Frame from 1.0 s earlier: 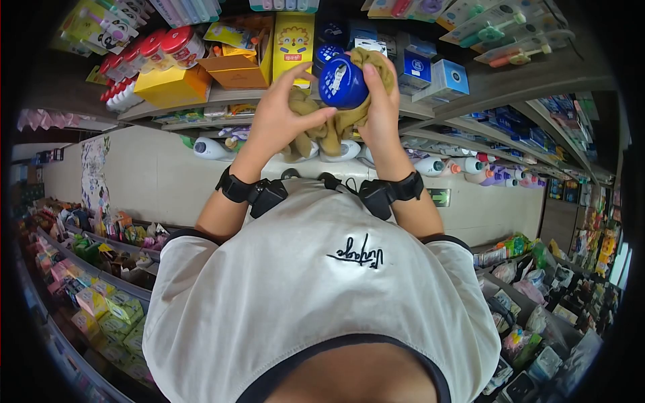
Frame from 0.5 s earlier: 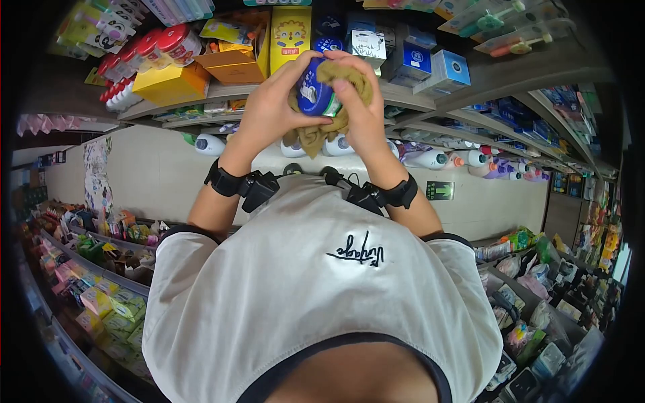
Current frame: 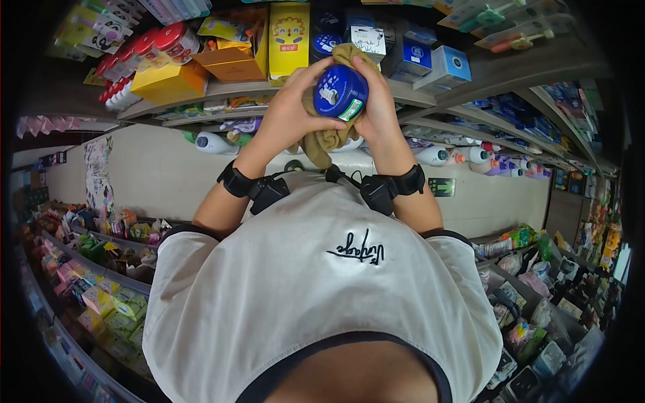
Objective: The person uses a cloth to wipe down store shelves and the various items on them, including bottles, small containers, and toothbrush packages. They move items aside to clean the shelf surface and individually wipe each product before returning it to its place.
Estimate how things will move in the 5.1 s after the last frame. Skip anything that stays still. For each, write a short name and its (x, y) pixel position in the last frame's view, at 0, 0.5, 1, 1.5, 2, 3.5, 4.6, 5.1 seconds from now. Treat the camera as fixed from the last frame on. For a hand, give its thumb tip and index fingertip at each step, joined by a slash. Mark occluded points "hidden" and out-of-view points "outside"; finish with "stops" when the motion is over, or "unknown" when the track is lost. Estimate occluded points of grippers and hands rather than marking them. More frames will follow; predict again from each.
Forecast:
round blue jar: (340, 93) (334, 85) (310, 63) (300, 42) (337, 17) outside stops
olive cloth: (319, 143) (317, 141) (305, 140) (294, 105) hidden (339, 120) outside outside
olive cloth: (350, 56) (354, 73) (326, 98) (339, 114) (365, 139) (368, 94) outside outside
left hand: (341, 127)/(333, 61) (331, 99)/(327, 68) (283, 68)/(318, 71) (296, 46)/(296, 44) (342, 31)/(324, 9) (340, 85)/(364, 87) outside outside
right hand: (356, 59)/(345, 54) (360, 60)/(347, 55) (321, 99)/(319, 78) (343, 110)/(339, 99) (364, 130)/(361, 122) (362, 116)/(372, 84) outside outside

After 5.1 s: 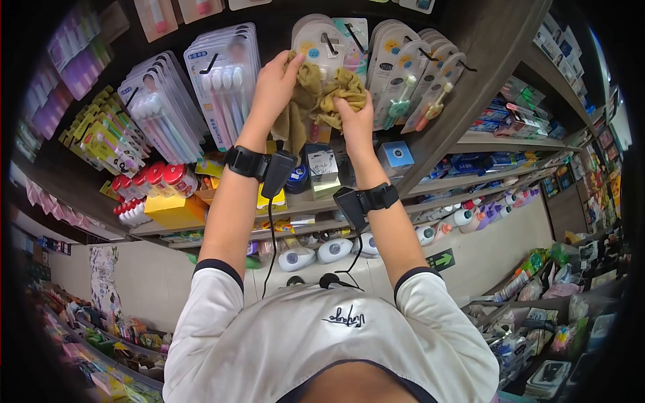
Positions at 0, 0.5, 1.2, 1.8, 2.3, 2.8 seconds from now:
olive cloth: (296, 106) (299, 105) (307, 47) (313, 74) (130, 131) (163, 80)
olive cloth: (342, 97) (330, 160) (352, 138) (346, 149) (482, 62) (425, 20)
left hand: (302, 56)/(295, 59) (303, 57)/(297, 62) (327, 1)/outside (308, 39)/(300, 31) (89, 85)/(87, 76) (165, 29)/(160, 23)
right hand: (335, 98)/(347, 87) (323, 163)/(333, 150) (354, 138)/(362, 129) (345, 151)/(354, 139) (499, 72)/(492, 45) (433, 18)/(421, 8)

